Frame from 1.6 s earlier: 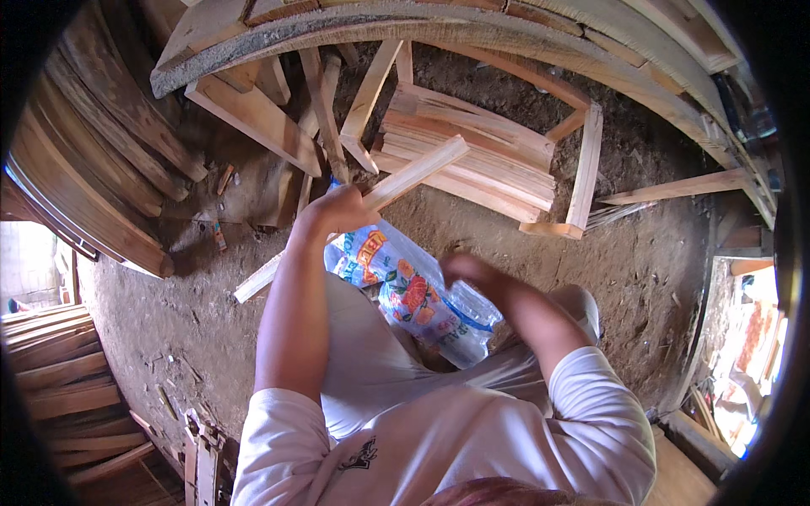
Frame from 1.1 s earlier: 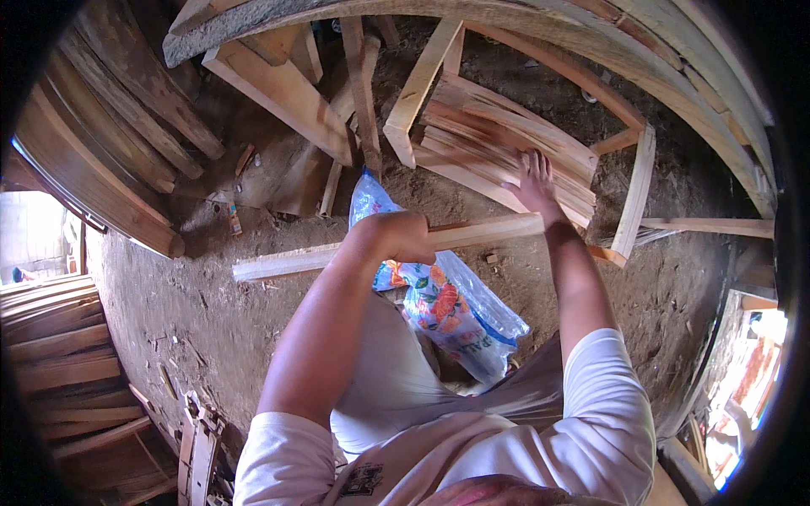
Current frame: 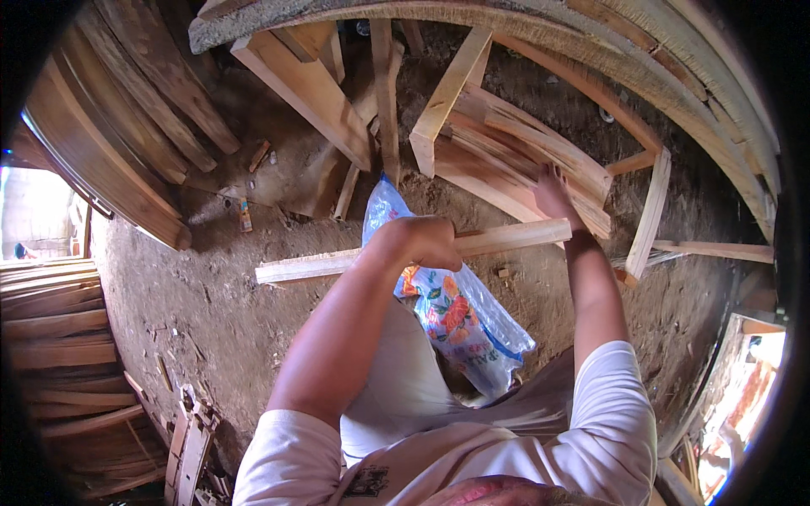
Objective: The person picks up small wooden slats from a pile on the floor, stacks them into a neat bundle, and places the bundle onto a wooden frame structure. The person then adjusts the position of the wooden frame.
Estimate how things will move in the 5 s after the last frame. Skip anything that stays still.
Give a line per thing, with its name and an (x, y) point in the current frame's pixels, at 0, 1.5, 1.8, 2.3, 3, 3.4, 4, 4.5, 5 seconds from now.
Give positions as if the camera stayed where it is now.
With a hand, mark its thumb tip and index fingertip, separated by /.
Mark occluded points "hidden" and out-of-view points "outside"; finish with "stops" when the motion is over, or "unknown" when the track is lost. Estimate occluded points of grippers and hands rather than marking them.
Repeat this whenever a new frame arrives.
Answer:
bundle of wooden slats: (413, 250) (501, 282) (541, 293) (519, 297) (531, 328) (535, 335) (539, 349) stops
smaller bundle of wooden slats: (525, 162) (563, 248) (587, 245) (573, 265) (569, 286) (566, 292) (571, 310) (593, 331) (590, 333)
left hand: (449, 268)/(446, 250) (524, 333)/(525, 291) (542, 328)/(542, 279) (525, 329)/(528, 283) (526, 338)/(545, 297) (522, 339)/(545, 304) (530, 347)/(555, 310) stops
right hand: (534, 188)/(544, 164) (526, 283)/(548, 254) (540, 271)/(561, 249) (532, 271)/(555, 244) (530, 289)/(544, 259) (531, 295)/(539, 253) (543, 307)/(550, 270) (611, 350)/(617, 334) (605, 349)/(610, 343)

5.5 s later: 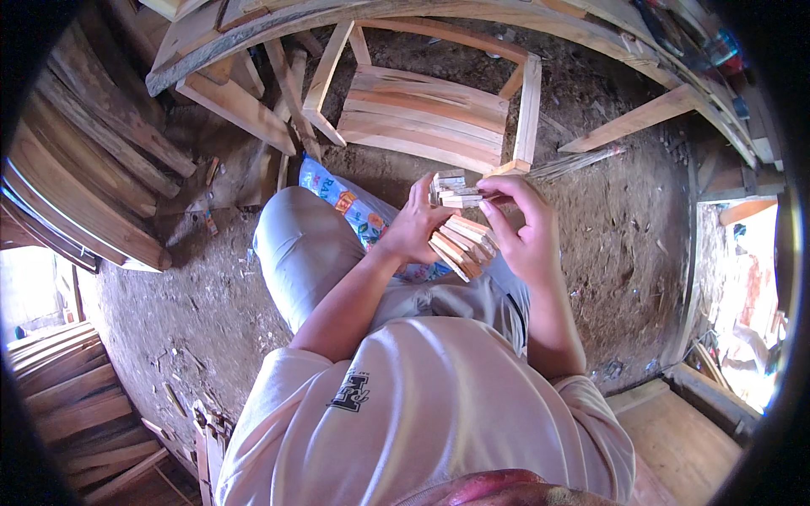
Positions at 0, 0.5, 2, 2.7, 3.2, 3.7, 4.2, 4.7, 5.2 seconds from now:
right hand: (487, 204)/(486, 191) (486, 203)/(482, 193) (491, 211)/(485, 199) (493, 212)/(475, 199) (498, 214)/(473, 192) (495, 210)/(462, 179) (469, 198)/(456, 160) (473, 220)/(433, 158) (455, 200)/(450, 178)

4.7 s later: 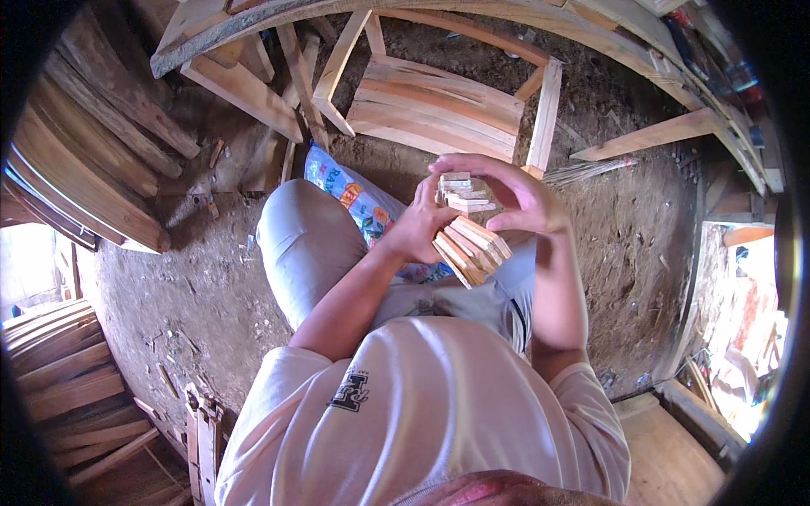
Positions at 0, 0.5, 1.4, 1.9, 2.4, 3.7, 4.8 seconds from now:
bundle of wooden slats: (470, 250) (464, 249) (452, 229) (458, 221) (456, 218) (452, 208) (469, 214)
smaller bundle of wooden slats: (466, 194) (478, 183) (481, 179) (476, 182) (472, 188) (465, 176) (482, 185)
left hand: (458, 249)/(470, 214) (454, 250)/(465, 210) (455, 243)/(452, 198) (458, 237)/(446, 195) (458, 247)/(450, 182) (453, 249)/(438, 181) (451, 239)/(458, 169)
right hand: (486, 229)/(448, 159) (467, 204)/(464, 181) (452, 194)/(470, 166) (522, 206)/(464, 165) (514, 205)/(458, 170) (427, 240)/(479, 159) (432, 238)/(486, 174)

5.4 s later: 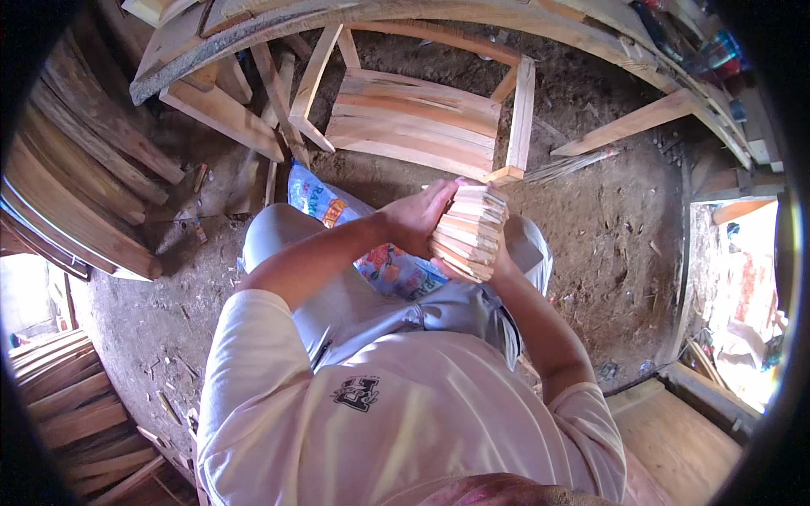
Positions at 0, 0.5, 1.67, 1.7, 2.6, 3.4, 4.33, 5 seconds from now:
bundle of wooden slats: (470, 233) (444, 146) (389, 134) (386, 132) (414, 142) (406, 147) stops
left hand: (442, 256)/(462, 183) (449, 205)/(416, 121) (383, 110)/(367, 116) (378, 110)/(364, 117) (404, 123)/(378, 140) (386, 129)/(367, 152) (418, 150)/(390, 169) (427, 148)/(415, 153)
right hand: (434, 263)/(438, 217) (429, 256)/(474, 181) (437, 174)/(443, 148) (435, 171)/(440, 145) (477, 167)/(472, 148) (451, 163)/(451, 155) (417, 120)/(441, 127) (405, 128)/(426, 138)

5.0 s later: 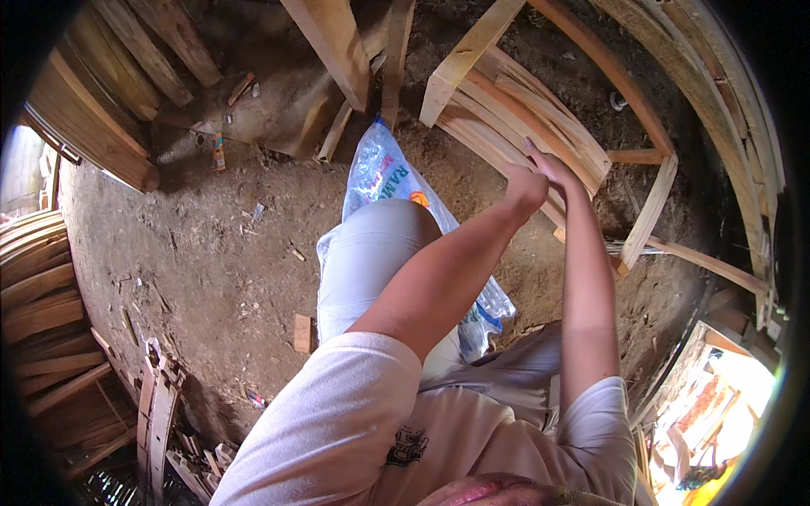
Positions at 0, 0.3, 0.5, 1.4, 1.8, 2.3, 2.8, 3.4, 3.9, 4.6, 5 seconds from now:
left hand: (538, 177)/(516, 171) (538, 175)/(513, 171) (541, 172)/(523, 173) (532, 182)/(527, 179) (515, 187)/(513, 186) (504, 229)/(506, 221) (506, 235)/(508, 228) (510, 235)/(500, 227) (508, 235)/(500, 227) (507, 235)/(496, 227) (494, 237)/(498, 230)
right hand: (520, 140)/(526, 154) (520, 146)/(521, 155) (521, 145)/(518, 160) (515, 153)/(524, 172) (507, 143)/(522, 166) (518, 147)/(529, 171) stops

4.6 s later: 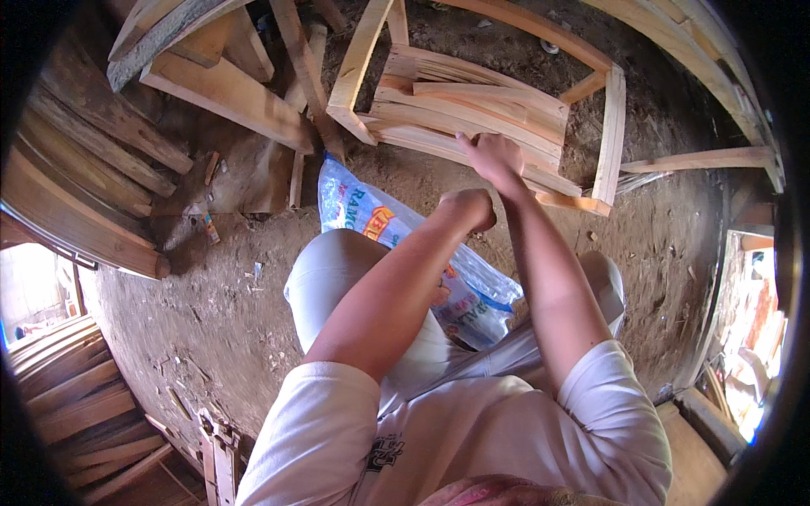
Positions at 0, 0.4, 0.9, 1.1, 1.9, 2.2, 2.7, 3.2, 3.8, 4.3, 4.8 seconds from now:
left hand: (484, 219)/(473, 215) (472, 224)/(476, 217) (478, 224)/(476, 219) (473, 226)/(478, 219) (487, 219)/(475, 213) (485, 219)/(474, 214) (483, 210)/(478, 203) (425, 121)/(420, 136) (429, 115)/(429, 132) (427, 108)/(430, 145) (437, 104)/(427, 143)
right hand: (458, 137)/(481, 153) (458, 137)/(482, 153) (458, 136)/(480, 156) (458, 136)/(481, 156) (460, 138)/(493, 108) (459, 136)/(490, 120) (463, 136)/(482, 144) (467, 137)/(488, 141) (472, 134)/(497, 136) (472, 124)/(502, 127) (473, 121)/(498, 125)

